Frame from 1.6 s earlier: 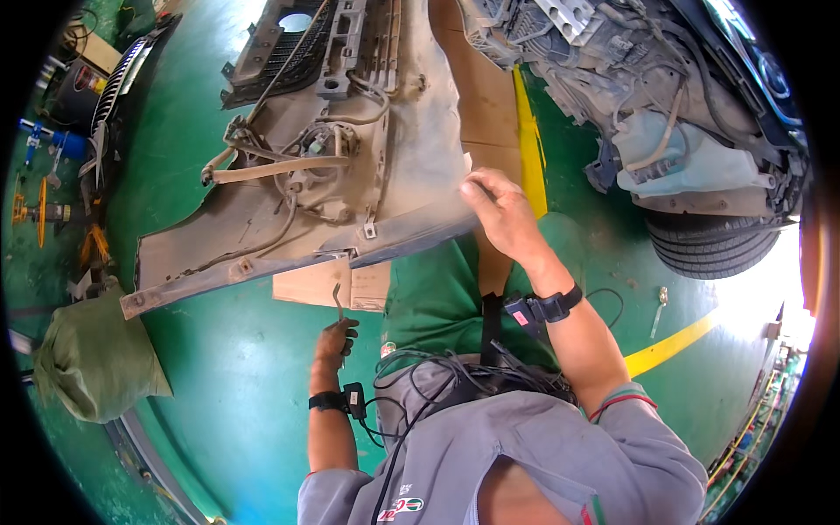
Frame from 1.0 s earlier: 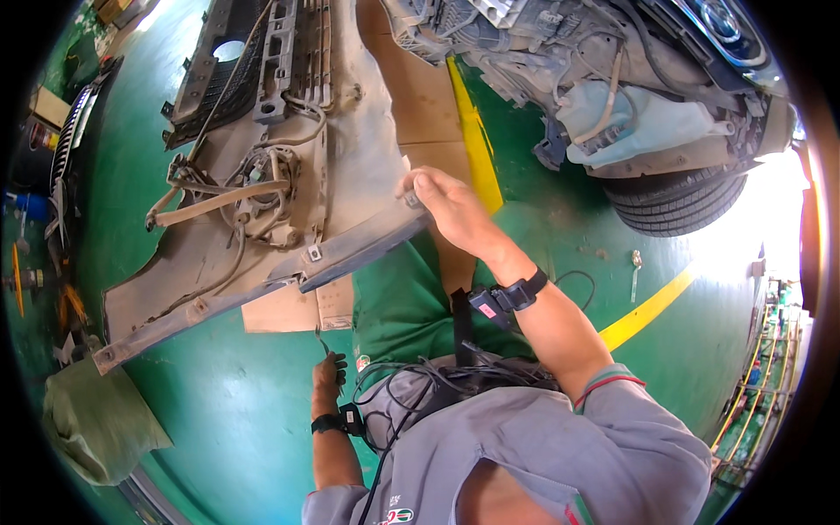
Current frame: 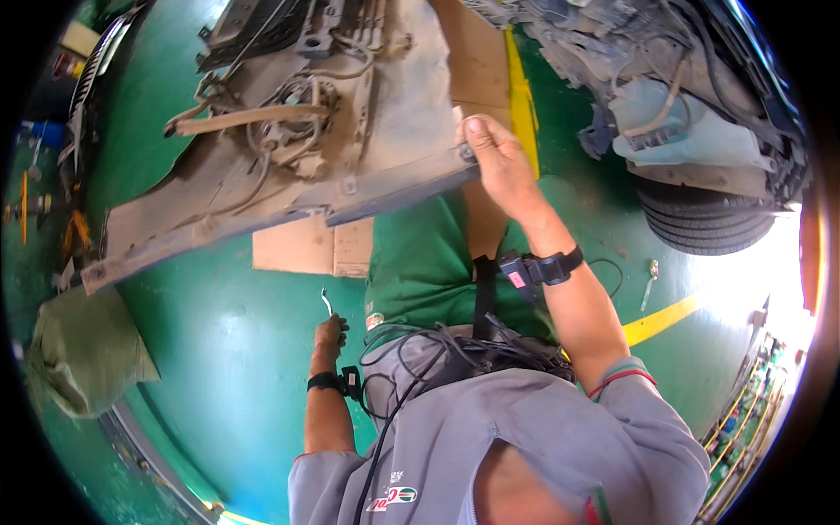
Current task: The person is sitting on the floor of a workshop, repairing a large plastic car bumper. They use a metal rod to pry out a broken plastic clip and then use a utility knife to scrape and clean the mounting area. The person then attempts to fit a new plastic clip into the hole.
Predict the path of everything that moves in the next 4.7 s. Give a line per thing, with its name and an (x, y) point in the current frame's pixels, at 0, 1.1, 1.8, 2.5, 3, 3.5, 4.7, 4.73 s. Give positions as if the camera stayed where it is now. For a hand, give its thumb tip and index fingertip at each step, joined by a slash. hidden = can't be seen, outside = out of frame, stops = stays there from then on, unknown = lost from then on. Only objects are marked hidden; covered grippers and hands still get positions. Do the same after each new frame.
large plastic car bumper: (328, 85) (438, 45) (448, 44) (409, 23) (410, 11) (400, 13) outside outside
flat metal pry tool: (328, 306) (344, 302) (362, 295) (405, 278) (558, 189) (581, 179) (569, 304) (567, 303)
left hand: (338, 310)/(348, 316) (337, 329)/(338, 328) (308, 264)/(301, 278) (340, 291)/(327, 300) (420, 205)/(416, 207) (440, 199)/(433, 179) (379, 177)/(364, 155) (376, 174)/(363, 155)
right hand: (481, 121)/(468, 139) (447, 121)/(451, 136) (398, 102)/(399, 111) (439, 125)/(435, 130) (502, 104)/(491, 100) (518, 204)/(515, 170) (546, 325)/(545, 327) (548, 321)/(545, 322)

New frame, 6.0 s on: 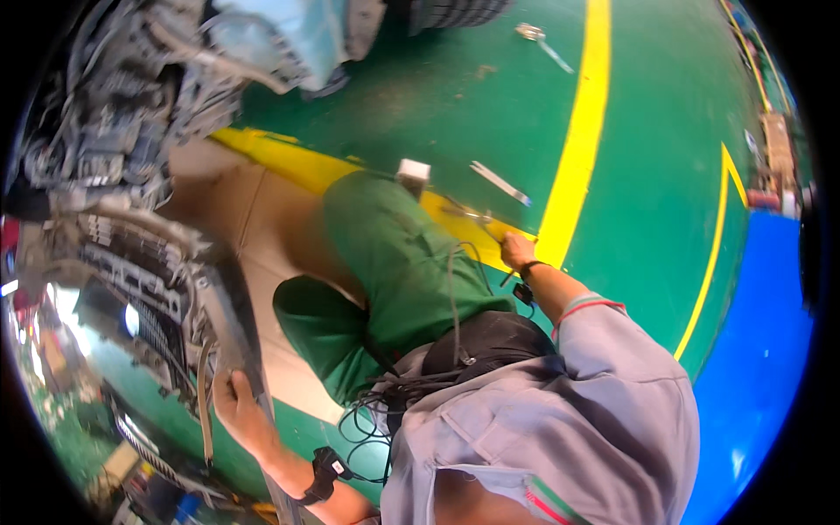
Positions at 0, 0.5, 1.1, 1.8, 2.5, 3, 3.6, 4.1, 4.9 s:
large plastic car bumper: (171, 295) (162, 318) (168, 356) (164, 356) (162, 368) (148, 354) (137, 349) (145, 362) (147, 365)
long T-handle socket wrench: (486, 227) (510, 210) (456, 147) (383, 281) (377, 285) (364, 346) (361, 346) (365, 332) (380, 333)
left hand: (234, 374)/(237, 375) (242, 370)/(248, 365) (234, 383)/(235, 368) (272, 407)/(265, 418) (256, 392)/(250, 400) (257, 398)/(255, 403) (259, 400)/(257, 409) (248, 400)/(234, 389) (246, 401)/(237, 400)
right hand: (503, 246)/(505, 245) (540, 230)/(543, 226) (659, 312)/(522, 230) (461, 361)/(418, 329) (454, 369)/(421, 340) (412, 401)/(391, 394) (429, 379)/(403, 385) (438, 386)/(414, 392) (447, 392)/(434, 397)

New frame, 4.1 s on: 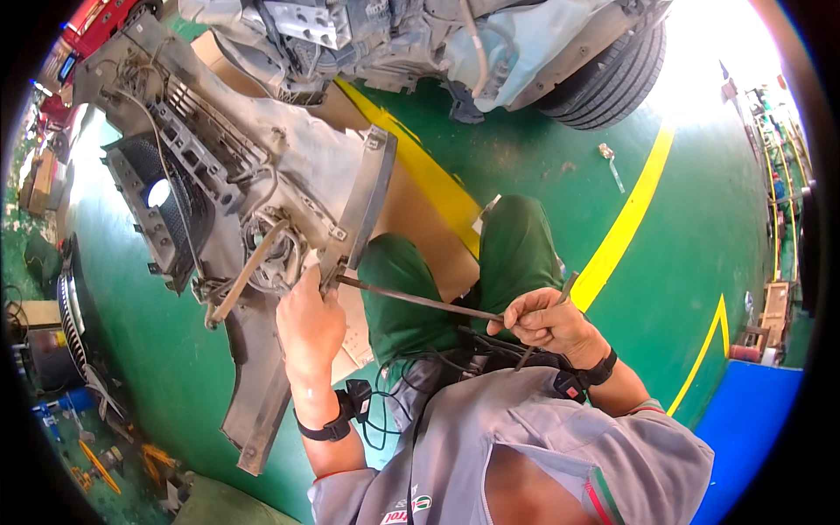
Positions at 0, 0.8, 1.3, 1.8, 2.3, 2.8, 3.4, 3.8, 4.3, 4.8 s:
large plastic car bumper: (236, 199) (241, 202) (245, 205) (243, 208) (246, 201) (230, 201) (228, 203) (228, 203) (225, 195) (219, 195)
long T-handle socket wrench: (433, 303) (436, 309) (436, 313) (424, 315) (417, 319) (421, 316) (436, 308) (430, 298) (412, 306) (425, 308)
left hand: (331, 293)/(320, 277) (334, 290)/(323, 286) (334, 289)/(321, 284) (328, 288)/(314, 271) (317, 291)/(307, 277) (344, 288)/(311, 269) (414, 289)/(428, 290) (406, 281)/(417, 287) (380, 282)/(398, 285) (377, 272)/(395, 275)
right hand: (527, 325)/(510, 324) (530, 334)/(521, 335) (523, 335)/(518, 338) (510, 348)/(508, 346) (499, 387)/(483, 382) (499, 357)/(488, 342) (511, 347)/(499, 332) (547, 306)/(546, 262) (516, 368)/(498, 368) (530, 342)/(524, 325)

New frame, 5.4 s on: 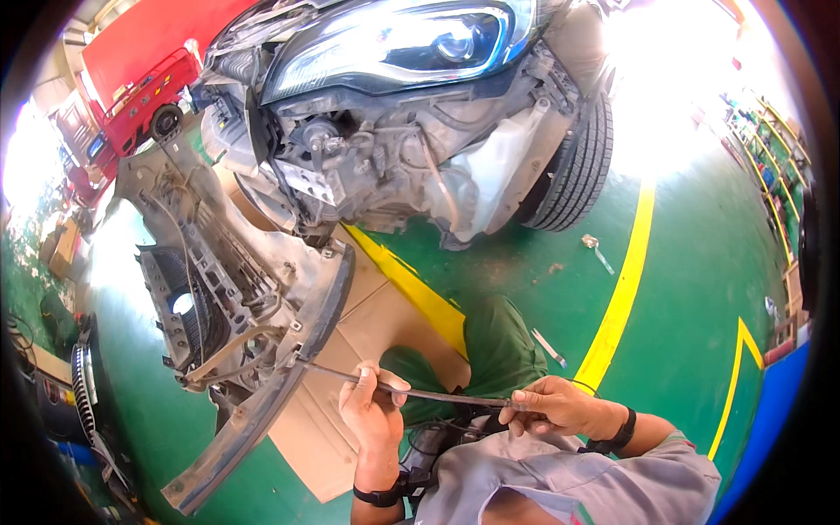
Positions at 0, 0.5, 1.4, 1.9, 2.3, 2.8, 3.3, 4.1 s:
large plastic car bumper: (247, 308) (237, 320) (231, 318) (231, 320) (224, 316) (229, 311) (245, 292) (231, 281)
long T-handle socket wrench: (404, 391) (404, 403) (389, 399) (373, 410) (368, 395) (377, 390) (383, 385) (361, 403)
left hand: (360, 367)/(374, 367) (350, 371)/(367, 369) (357, 365)/(373, 366) (340, 364)/(361, 369) (341, 352)/(360, 361) (341, 345)/(358, 355) (330, 341)/(345, 358) (309, 337)/(327, 358)
right hand: (513, 393)/(508, 424) (508, 426)/(504, 421) (503, 445)/(499, 438) (460, 461)/(458, 457) (482, 430)/(490, 418) (487, 422)/(471, 422) (481, 421)/(478, 418) (448, 452)/(441, 432)

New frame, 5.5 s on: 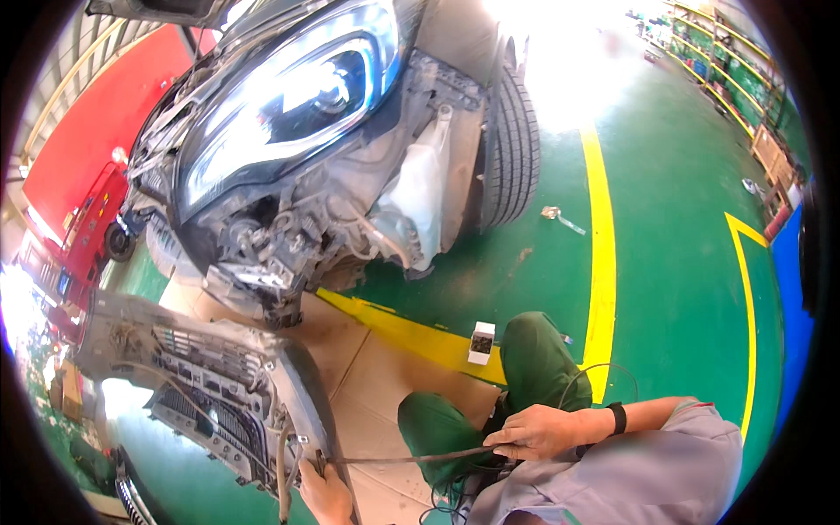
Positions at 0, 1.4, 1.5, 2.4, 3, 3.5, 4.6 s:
large plastic car bumper: (243, 400) (253, 416) (253, 420) (256, 423) stops
long T-handle socket wrench: (417, 458) (434, 448) (434, 447) (436, 444) stops
left hand: (324, 454)/(310, 448) (341, 450)/(334, 451) (342, 453)/(335, 451) (345, 458)/(330, 443) stops
right hand: (502, 449)/(487, 439) (482, 445)/(492, 448) (482, 446)/(494, 446) (468, 448)/(485, 445) (446, 440)/(460, 444) (445, 444)/(459, 442) (439, 446)/(453, 439)

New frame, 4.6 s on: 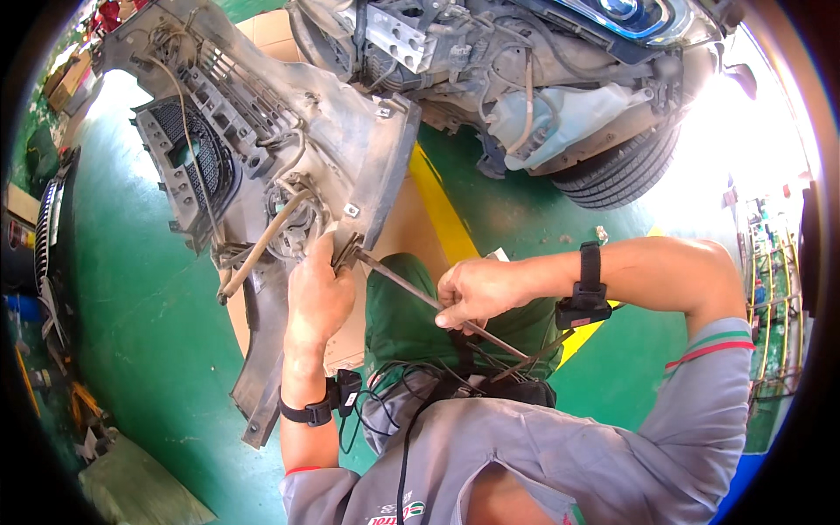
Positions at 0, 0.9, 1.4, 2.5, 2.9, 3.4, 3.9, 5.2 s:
large plastic car bumper: (266, 164) (268, 166) (270, 166) (269, 154) (273, 150) (269, 148) (269, 141) (264, 159)
left hand: (338, 265)/(336, 238) (340, 267)/(337, 235) (342, 267)/(341, 244) (344, 270)/(339, 251) (344, 270)/(339, 261) (350, 249)/(342, 261) stops
right hand: (445, 317)/(455, 320) (432, 307)/(441, 319) (426, 309)/(436, 318) (424, 314)/(438, 313) (416, 311)/(422, 320) (415, 307)/(414, 315) (416, 301)/(420, 307) (408, 294)/(421, 301)

